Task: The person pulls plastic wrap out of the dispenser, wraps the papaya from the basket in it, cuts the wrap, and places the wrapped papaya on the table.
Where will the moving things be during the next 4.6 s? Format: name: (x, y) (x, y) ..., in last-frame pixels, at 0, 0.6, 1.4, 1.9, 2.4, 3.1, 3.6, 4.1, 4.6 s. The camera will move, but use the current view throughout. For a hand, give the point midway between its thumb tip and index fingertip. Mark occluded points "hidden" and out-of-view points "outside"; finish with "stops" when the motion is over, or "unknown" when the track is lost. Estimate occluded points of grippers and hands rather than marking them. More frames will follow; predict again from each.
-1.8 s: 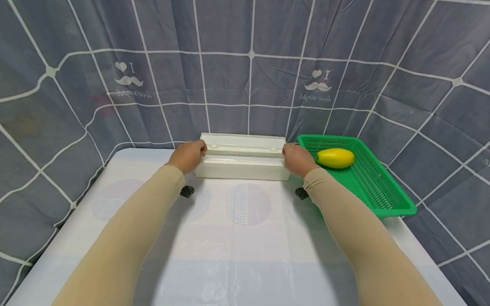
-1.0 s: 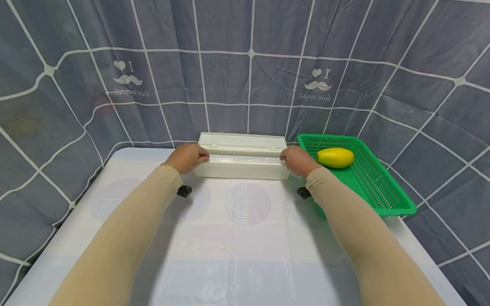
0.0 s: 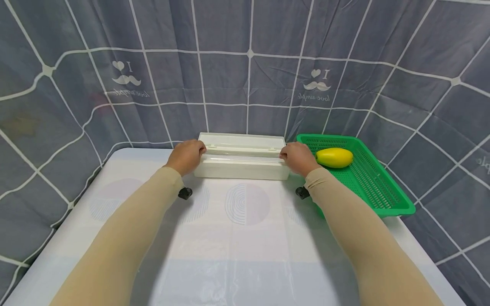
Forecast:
clear plastic wrap: (243, 157) (244, 154) (244, 150) (243, 149) (243, 147) (243, 143) (244, 141) stops
left hand: (202, 152) (200, 144) (197, 137) (193, 134) (189, 130) (184, 121) (182, 115) (180, 113) (177, 111)
right hand: (278, 158) (282, 151) (285, 147) (287, 143) (291, 139) (296, 129) (299, 124) (303, 123) (306, 121)

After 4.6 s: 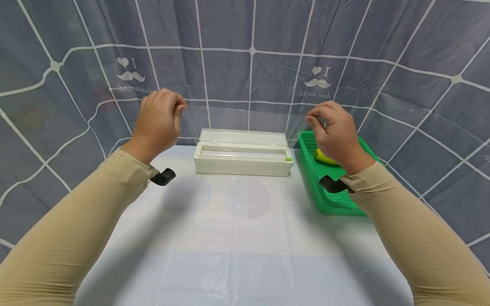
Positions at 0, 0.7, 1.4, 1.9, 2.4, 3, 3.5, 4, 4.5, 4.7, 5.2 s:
clear plastic wrap: (245, 134) (245, 134) (246, 148) (246, 168) (245, 186) (243, 199) (243, 204) stops
left hand: (180, 107) (178, 106) (176, 138) (177, 175) (180, 209) (183, 234) (187, 244) (193, 243) (191, 244) (192, 245) (195, 229)
right hand: (306, 118) (311, 119) (313, 149) (312, 181) (307, 216) (293, 243) (288, 252) (287, 253) (292, 262) (291, 262) (289, 242)

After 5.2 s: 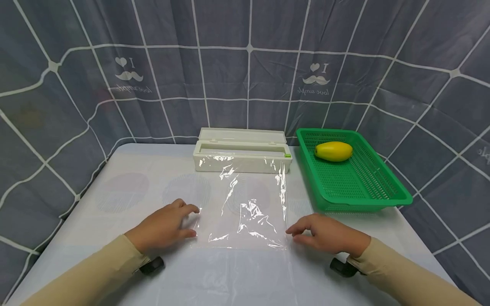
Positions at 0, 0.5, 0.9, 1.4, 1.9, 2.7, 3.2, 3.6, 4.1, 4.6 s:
right hand: (287, 239) (282, 239) (284, 240) (289, 240) (309, 186) (333, 145) (332, 153) stops

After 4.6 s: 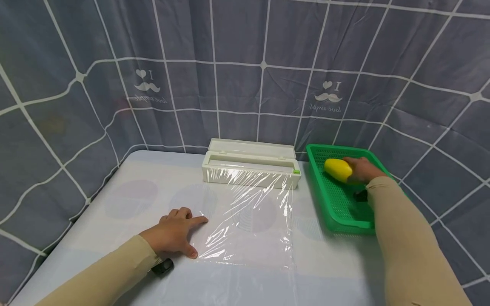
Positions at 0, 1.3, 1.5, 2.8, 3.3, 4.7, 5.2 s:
yellow papaya: (340, 170) (328, 156) (322, 157) (259, 198) (245, 209) (242, 213) (243, 213)
right hand: (344, 169) (329, 156) (323, 157) (261, 198) (246, 209) stops

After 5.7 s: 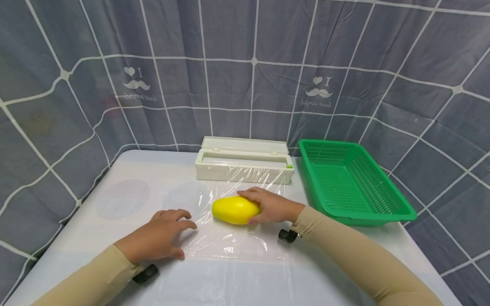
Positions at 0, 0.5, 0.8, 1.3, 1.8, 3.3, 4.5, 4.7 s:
clear plastic wrap: (242, 221) (242, 221) (242, 221) (242, 221) (242, 213) (243, 204) (243, 195) (243, 193)
left hand: (188, 244) (184, 255) (182, 257) (182, 257) (183, 254) (182, 236) (184, 221) (183, 217)
right hand: (240, 208) (249, 205) (273, 230) (288, 261) (287, 255) (293, 241) (293, 227) (292, 221)

